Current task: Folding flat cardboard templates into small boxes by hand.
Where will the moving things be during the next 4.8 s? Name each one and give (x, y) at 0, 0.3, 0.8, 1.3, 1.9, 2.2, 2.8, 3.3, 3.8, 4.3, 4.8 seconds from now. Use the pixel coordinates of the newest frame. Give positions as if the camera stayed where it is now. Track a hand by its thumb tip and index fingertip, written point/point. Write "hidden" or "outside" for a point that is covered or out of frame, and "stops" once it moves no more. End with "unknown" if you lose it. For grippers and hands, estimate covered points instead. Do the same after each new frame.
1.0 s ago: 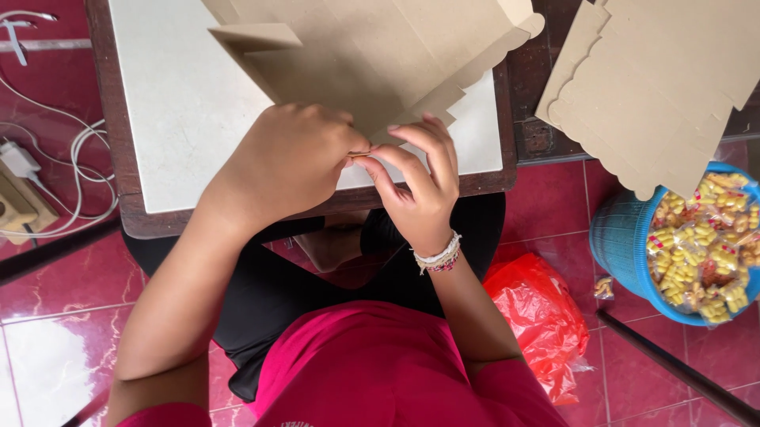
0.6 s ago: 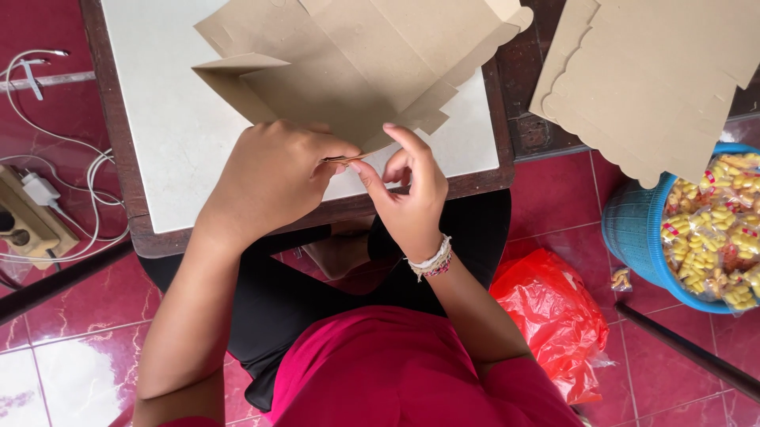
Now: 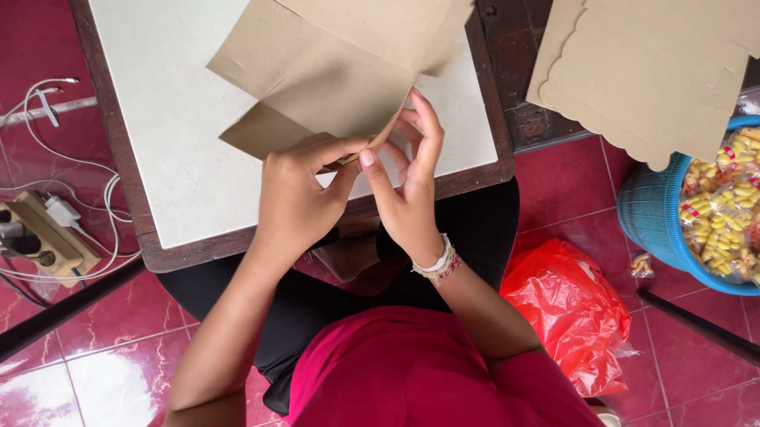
brown cardboard box template: (338, 65) (350, 68) (312, 33) (371, 103) (277, 104) (297, 96) (318, 88) (322, 89) (320, 91) (314, 96) (306, 95)
left hand: (361, 156)/(377, 146) (390, 183)/(398, 166) (492, 61)/(419, 46) (376, 48)/(356, 46) (369, 109)/(359, 117) (368, 123)/(350, 152) (359, 135)/(327, 158) (349, 134)/(366, 145) (355, 140)/(377, 148) (350, 144)/(362, 159) (361, 145)/(366, 161)
right hand: (361, 150)/(415, 91) (384, 140)/(437, 97) (381, 159)/(415, 127) (385, 156)/(417, 115) (398, 150)/(438, 100) (391, 171)/(395, 129) (384, 162)/(368, 172) (373, 163)/(374, 167) (376, 155)/(374, 162) (372, 157)/(372, 163) (370, 157)/(370, 165)

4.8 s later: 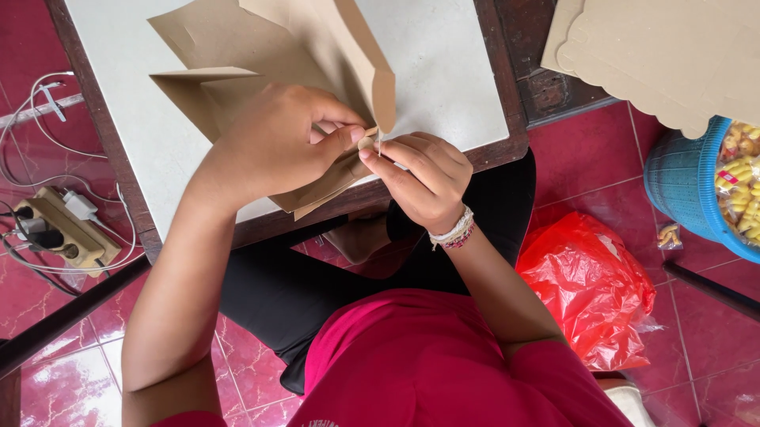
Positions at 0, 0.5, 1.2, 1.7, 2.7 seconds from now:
brown cardboard box template: (291, 77) (281, 78) (283, 90) (281, 78) (296, 87)
left hand: (355, 130)/(364, 146) (345, 147)/(348, 162) (345, 138)/(349, 153) (367, 129)/(366, 148) (361, 145)/(364, 160)
right hand: (366, 142)/(366, 152) (373, 142)/(365, 151) (379, 145)/(373, 155) (385, 138)/(374, 143) (391, 150)/(382, 162)

